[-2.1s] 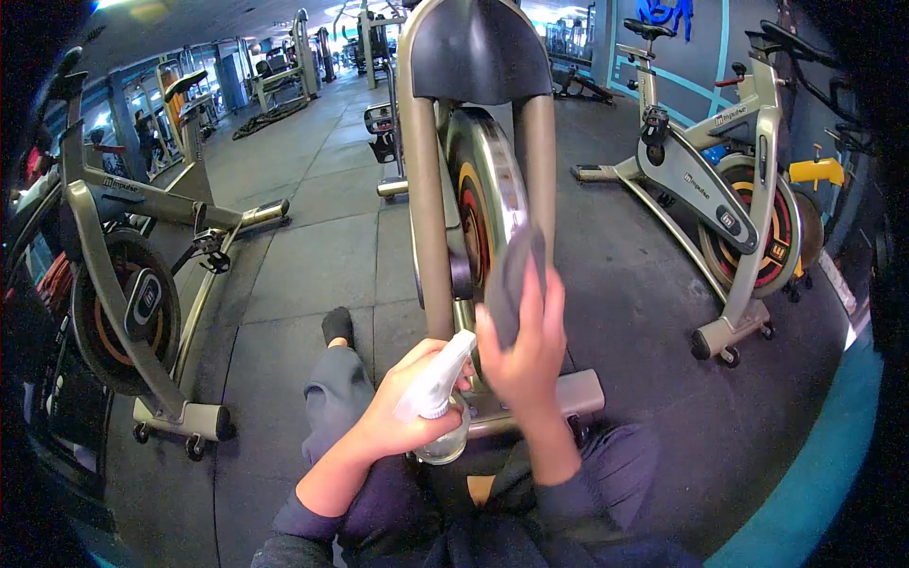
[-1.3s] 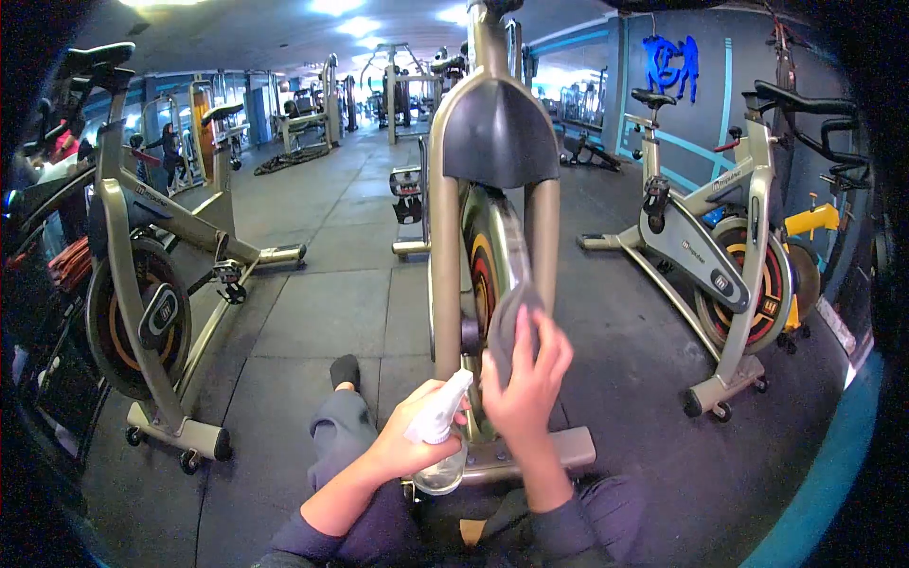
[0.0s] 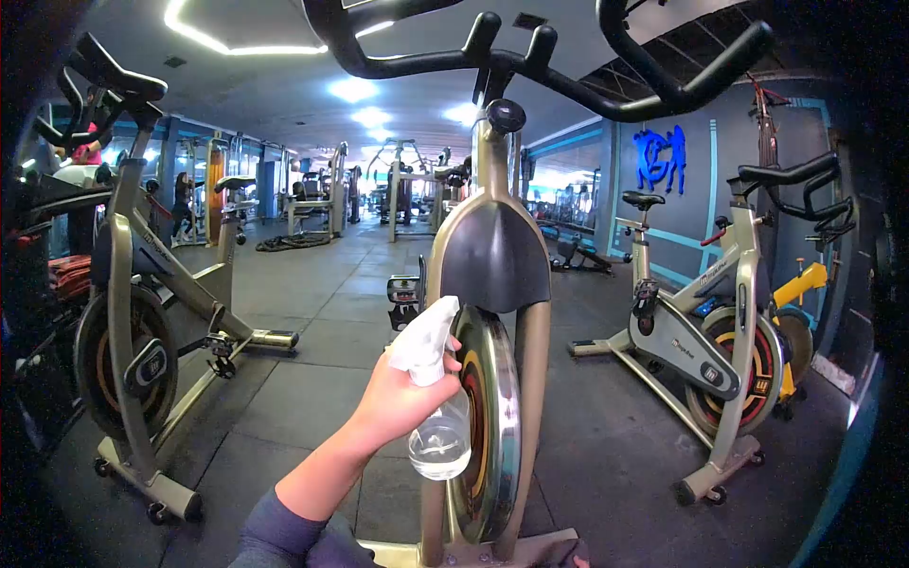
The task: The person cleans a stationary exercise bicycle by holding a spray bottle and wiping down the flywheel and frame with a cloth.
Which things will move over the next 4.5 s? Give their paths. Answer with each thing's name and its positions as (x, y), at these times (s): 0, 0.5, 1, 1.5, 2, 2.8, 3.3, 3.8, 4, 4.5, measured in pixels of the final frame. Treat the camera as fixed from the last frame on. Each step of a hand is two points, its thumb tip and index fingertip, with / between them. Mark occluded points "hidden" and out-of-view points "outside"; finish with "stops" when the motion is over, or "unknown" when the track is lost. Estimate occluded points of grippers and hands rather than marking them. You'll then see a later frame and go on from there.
clear spray bottle with white trigger: (435, 393) (436, 362) (439, 437) (433, 463) (432, 465) stops
dark gray cleaning cloth: (601, 528) (633, 468) (464, 211) (482, 271) (468, 232) (469, 222) (479, 268) (478, 222) (486, 263) (481, 254)
left hand: (454, 382)/(451, 312) (455, 345)/(450, 291) (462, 429)/(471, 375) (456, 453)/(465, 405) (454, 454)/(468, 417) stops
right hand: (576, 556)/(560, 552) (672, 460)/(649, 439) (470, 234)/(463, 203) (480, 301)/(460, 266) (465, 258)/(465, 220) (464, 240)/(463, 206) (477, 299)/(454, 272) (471, 233)/(467, 205) (474, 297)/(451, 271) (479, 275)/(460, 259)

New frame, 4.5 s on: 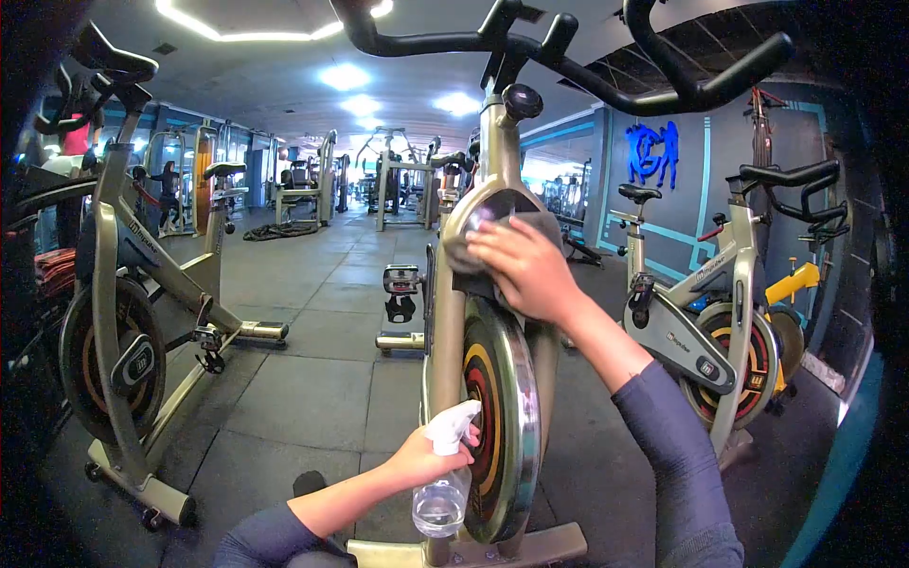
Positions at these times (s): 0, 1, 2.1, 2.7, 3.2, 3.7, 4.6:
dark gray cleaning cloth: (497, 244) (505, 228) (507, 227) (513, 223) (542, 284) (537, 233) (554, 279)
right hand: (494, 266)/(475, 249) (505, 223)/(503, 204) (507, 233)/(509, 210) (511, 221)/(512, 201) (538, 294)/(545, 266) (536, 211)/(533, 192) (557, 264)/(556, 242)

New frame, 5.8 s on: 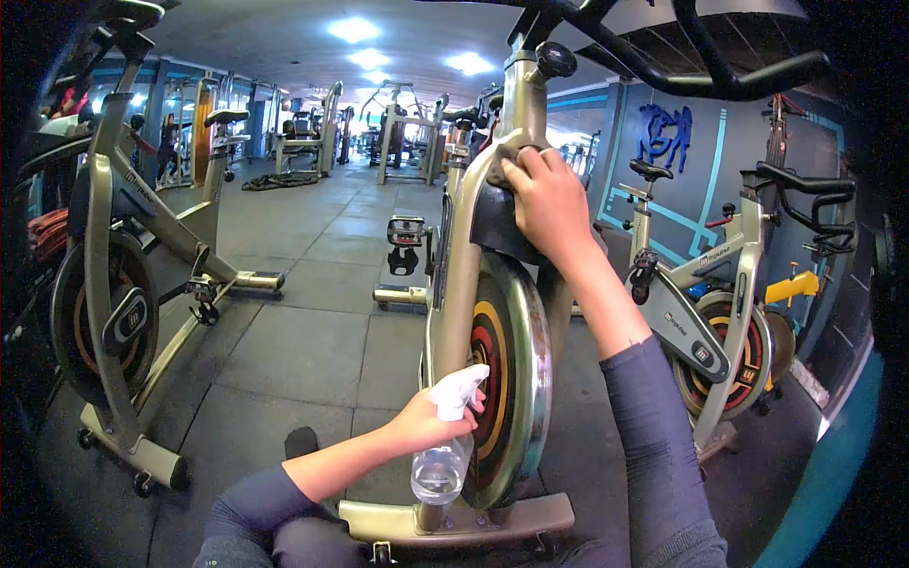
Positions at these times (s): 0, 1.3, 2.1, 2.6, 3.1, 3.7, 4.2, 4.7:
clear spray bottle with white trigger: (445, 437) (403, 413) (388, 430) (389, 432) (393, 433) (371, 445) (335, 466) (334, 486)
dark gray cleaning cloth: (508, 163) (505, 233) (515, 252) (527, 208) (521, 244) (519, 330) (505, 395) (499, 430)
left hand: (472, 423)/(483, 388) (429, 399)/(434, 354) (422, 416)/(432, 379) (423, 418)/(434, 381) (426, 419)/(434, 383) (408, 436)/(421, 408) (373, 474)/(400, 450) (364, 506)/(397, 484)
right hand: (520, 186)/(510, 168) (484, 256)/(463, 234) (445, 276)/(445, 268) (455, 229)/(455, 224) (449, 270)/(450, 265) (448, 361)/(450, 354) (446, 426)/(449, 416) (444, 446)/(443, 427)

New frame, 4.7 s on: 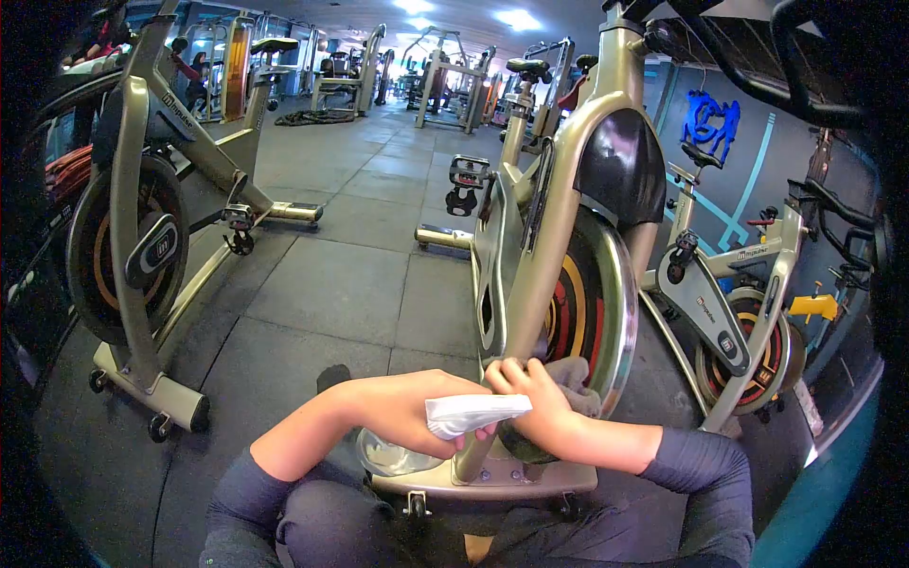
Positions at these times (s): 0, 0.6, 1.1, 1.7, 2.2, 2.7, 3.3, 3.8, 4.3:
clear spray bottle with white trigger: (419, 435) (433, 369) (430, 369) (443, 380) (461, 384) (466, 386) (469, 377) (462, 378) (471, 377)
dark gray cleaning cloth: (565, 382) (563, 375) (537, 289) (552, 229) (524, 340) (547, 274) (506, 369) (528, 345) (530, 338)
left hand: (453, 456)/(491, 431) (456, 375)/(476, 319) (453, 365)/(467, 306) (467, 380)/(487, 326) (487, 384)/(506, 329) (487, 385)/(511, 336) (490, 382)/(510, 328) (476, 383)/(496, 339) (481, 380)/(502, 341)
right hand: (509, 394)/(509, 374) (509, 370)/(515, 350) (538, 312)/(542, 302) (563, 243)/(564, 243) (522, 356)/(523, 348) (540, 298)/(546, 267) (484, 392)/(507, 365) (512, 353)/(542, 331) (537, 324)/(554, 311)

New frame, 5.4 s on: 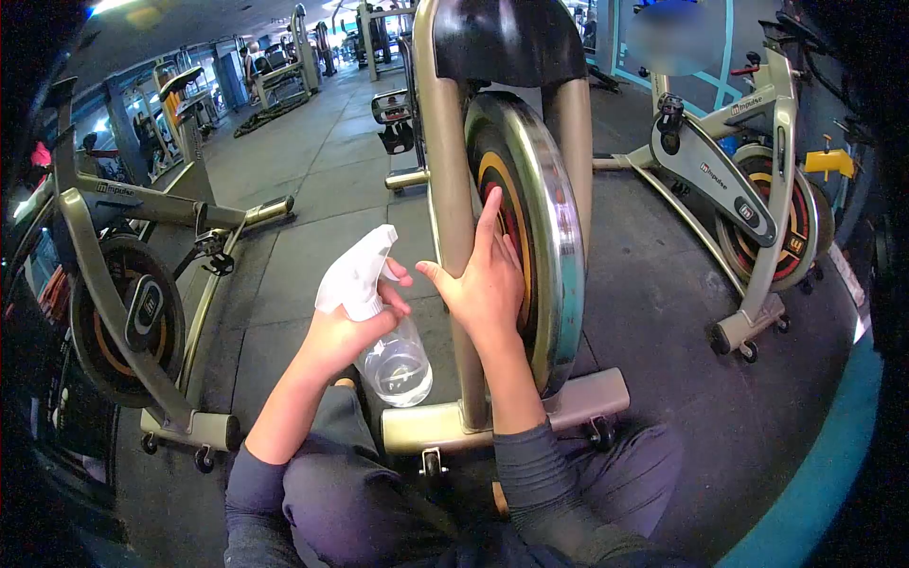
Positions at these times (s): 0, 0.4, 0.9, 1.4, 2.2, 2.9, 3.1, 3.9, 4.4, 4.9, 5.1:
dark gray cleaning cloth: hidden hidden hidden (479, 356) (467, 363) (465, 382) (468, 401) (472, 374) (467, 338) (460, 305) (467, 379)
right hand: (422, 265)/(500, 188) (431, 301)/(499, 229) (424, 264)/(496, 197) (440, 387)/(464, 348) (478, 377)/(499, 339) (456, 401)/(450, 381) (462, 421)/(457, 397) (456, 402)/(447, 374) (444, 366)/(440, 334) (448, 332)/(440, 300) (455, 396)/(454, 371)

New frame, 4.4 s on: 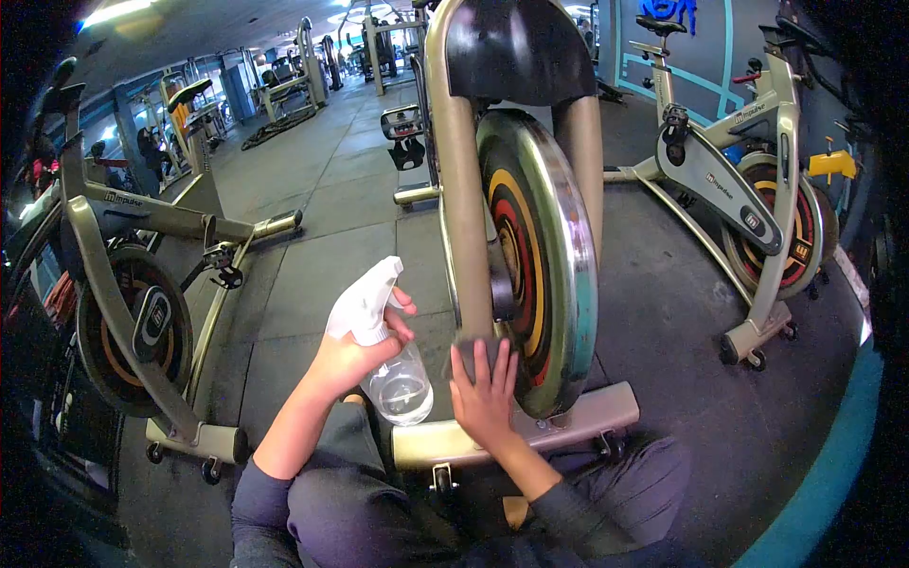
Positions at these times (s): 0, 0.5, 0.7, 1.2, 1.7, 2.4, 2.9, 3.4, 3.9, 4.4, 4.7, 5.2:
dark gray cleaning cloth: (479, 355) (472, 322) (478, 395) (472, 313) (473, 323) (472, 313) (471, 325) (483, 414) (462, 276) (483, 422) (480, 396) (465, 319)
right hand: (455, 383)/(451, 351) (459, 350)/(452, 318) (466, 412)/(465, 388) (455, 344)/(448, 308) (454, 348)/(445, 318) (456, 337)/(444, 299) (456, 351)/(455, 321) (467, 432)/(460, 411) (447, 296)/(449, 253) (474, 438)/(460, 418) (470, 410)/(458, 381) (460, 336)/(434, 306)

